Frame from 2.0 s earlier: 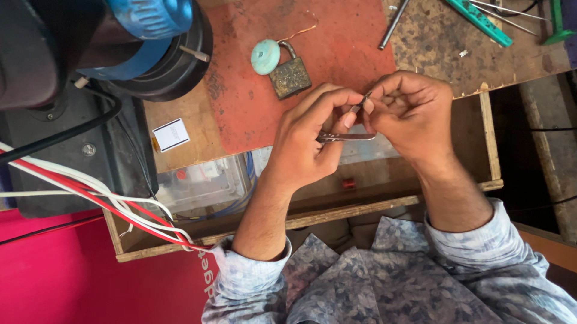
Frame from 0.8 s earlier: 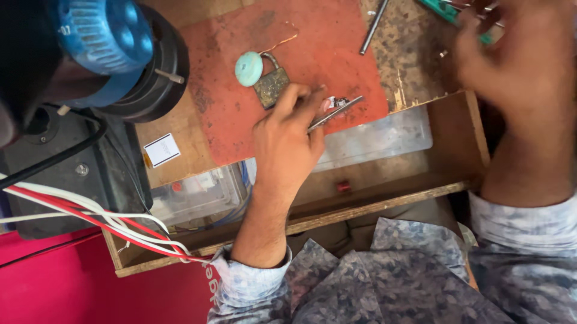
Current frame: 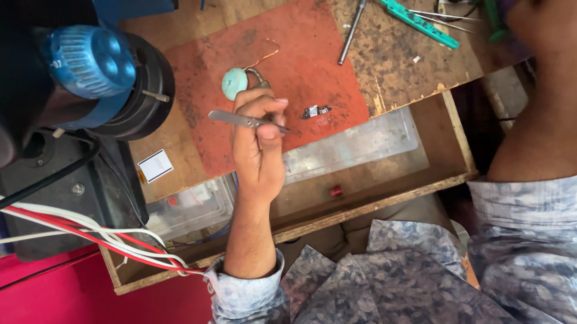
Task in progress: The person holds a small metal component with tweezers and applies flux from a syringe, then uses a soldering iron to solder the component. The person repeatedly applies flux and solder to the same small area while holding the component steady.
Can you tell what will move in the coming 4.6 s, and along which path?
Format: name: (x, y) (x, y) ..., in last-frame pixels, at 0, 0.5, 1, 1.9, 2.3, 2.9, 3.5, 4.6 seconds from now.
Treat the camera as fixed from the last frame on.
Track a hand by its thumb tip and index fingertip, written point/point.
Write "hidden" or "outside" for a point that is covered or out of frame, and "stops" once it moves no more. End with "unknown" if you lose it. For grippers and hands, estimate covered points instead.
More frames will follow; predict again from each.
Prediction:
metal tweezers: (247, 121) (261, 116) (259, 117) (279, 123) (274, 119) (274, 119) stops
flux syringe with green plunger: (494, 16) (494, 16) (482, 25) (432, 58) (410, 88) (411, 94) (415, 95) (414, 98)
left hand: (272, 124)/(282, 104) (292, 111)/(286, 99) (290, 111)/(285, 99) (302, 122)/(301, 112) (297, 118)/(296, 112) stops

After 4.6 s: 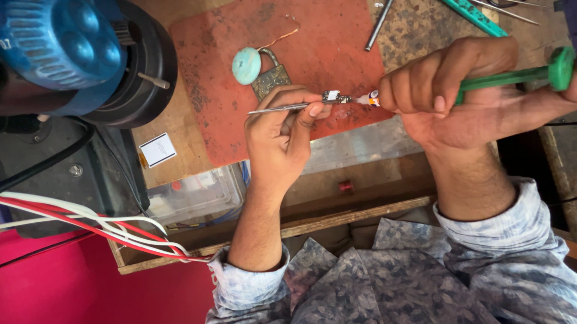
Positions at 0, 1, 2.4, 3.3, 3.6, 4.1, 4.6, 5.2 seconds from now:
small circuit board with metal connector: (334, 96) (335, 97) (338, 94) (342, 95) (345, 93) (346, 92) (346, 93) (342, 95)
flux syringe with green plunger: (457, 87) (457, 88) (560, 16) stops
black soldering iron: hidden hidden hidden hidden outside outside outside (568, 160)
right hand: outside/(447, 102) outside/(443, 100) (538, 42)/(537, 4) outside outside outside outside (529, 122)/(523, 112)

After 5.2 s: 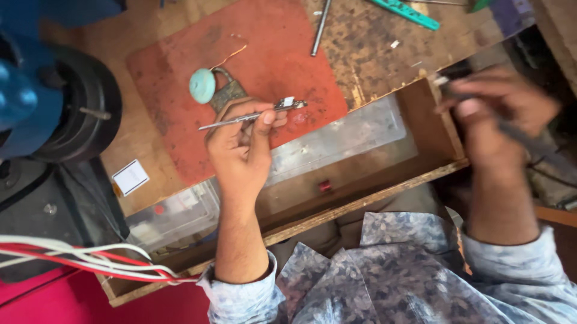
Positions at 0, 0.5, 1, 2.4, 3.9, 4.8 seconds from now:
small circuit board with metal connector: (290, 103) (283, 108) (281, 109) (279, 109) (282, 108) (293, 105)
black soldering iron: (509, 131) (378, 159) (376, 159) (369, 167) (384, 163) (571, 109)
right hand: (469, 101)/(463, 92) (334, 134)/(334, 120) (330, 137)/(329, 121) (324, 141)/(325, 126) (347, 129)/(351, 118) (565, 68)/(562, 62)

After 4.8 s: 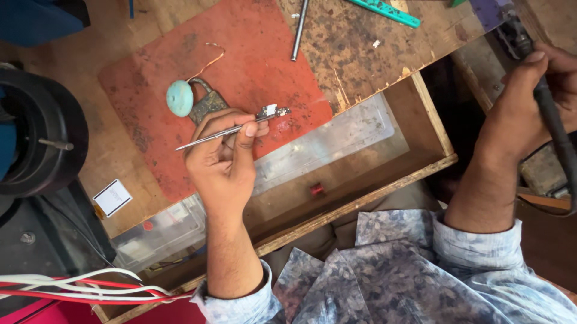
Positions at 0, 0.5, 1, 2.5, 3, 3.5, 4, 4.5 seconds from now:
small circuit board with metal connector: (273, 112) (272, 113) (263, 116) stops
black soldering iron: (546, 101) (545, 98) (388, 159) (347, 170) (346, 173) (355, 165) (356, 168) (350, 171)
right hand: (538, 61)/(535, 55) (534, 59)/(533, 51) (341, 126)/(345, 115) (304, 145)/(301, 131) (300, 143)/(299, 128) (306, 140)/(307, 127) stops

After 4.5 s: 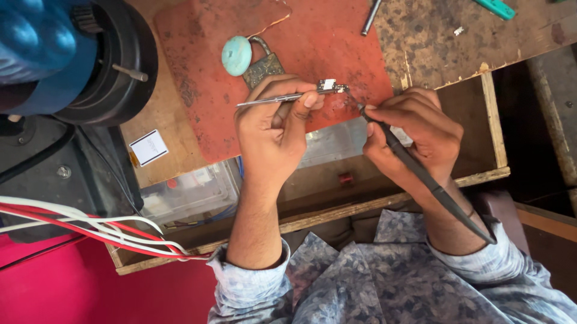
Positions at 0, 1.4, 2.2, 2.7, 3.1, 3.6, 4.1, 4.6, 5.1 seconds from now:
metal tweezers: (281, 98) (282, 98) (281, 99) (282, 99) (280, 98) (257, 101) (235, 105) (234, 106) (230, 108)
small circuit board with metal connector: (331, 86) (331, 85) (331, 85) (332, 87) (333, 85) (333, 86) (326, 87) (325, 73) (328, 69)
black soldering iron: (413, 163) (419, 159) (422, 160) (421, 161) (448, 148) (431, 136) (354, 113) (366, 106) (359, 101)
left hand: (311, 94)/(312, 88) (311, 93)/(312, 85) (311, 93)/(312, 86) (311, 93)/(312, 87) (311, 94)/(311, 86) (282, 93)/(281, 85) (254, 95)/(250, 85) (253, 95)/(248, 86) (248, 97)/(244, 88)
right hand: (368, 124)/(374, 110) (374, 122)/(379, 108) (373, 120)/(378, 107) (373, 122)/(379, 109) (420, 104)/(419, 90) (382, 107)/(401, 84) (330, 96)/(337, 71) (345, 84)/(343, 62) (335, 78)/(338, 49)

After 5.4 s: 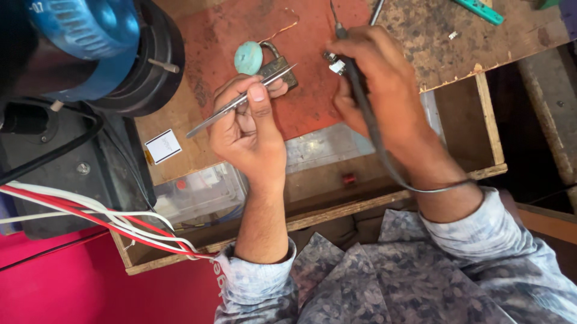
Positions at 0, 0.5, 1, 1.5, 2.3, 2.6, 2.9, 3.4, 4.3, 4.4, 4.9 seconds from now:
metal tweezers: (242, 99) (270, 95) (297, 94) stops
small circuit board with metal connector: (334, 63) (344, 76) (352, 77) stops
black soldering iron: (360, 95) (382, 96) (441, 132) (443, 133) (441, 133) (442, 133) (443, 133) (443, 133) (442, 133) (448, 131) (443, 129)
left hand: (259, 89)/(255, 81) (296, 88)/(293, 76) (319, 89)/(318, 77) (317, 89)/(320, 79) stops
right hand: (347, 78)/(337, 48) (354, 78)/(344, 53) (385, 98)/(389, 79) (380, 97)/(384, 87) (376, 99)/(382, 91) (376, 99)/(380, 91) (378, 98)/(381, 90) (377, 98)/(381, 88) stops

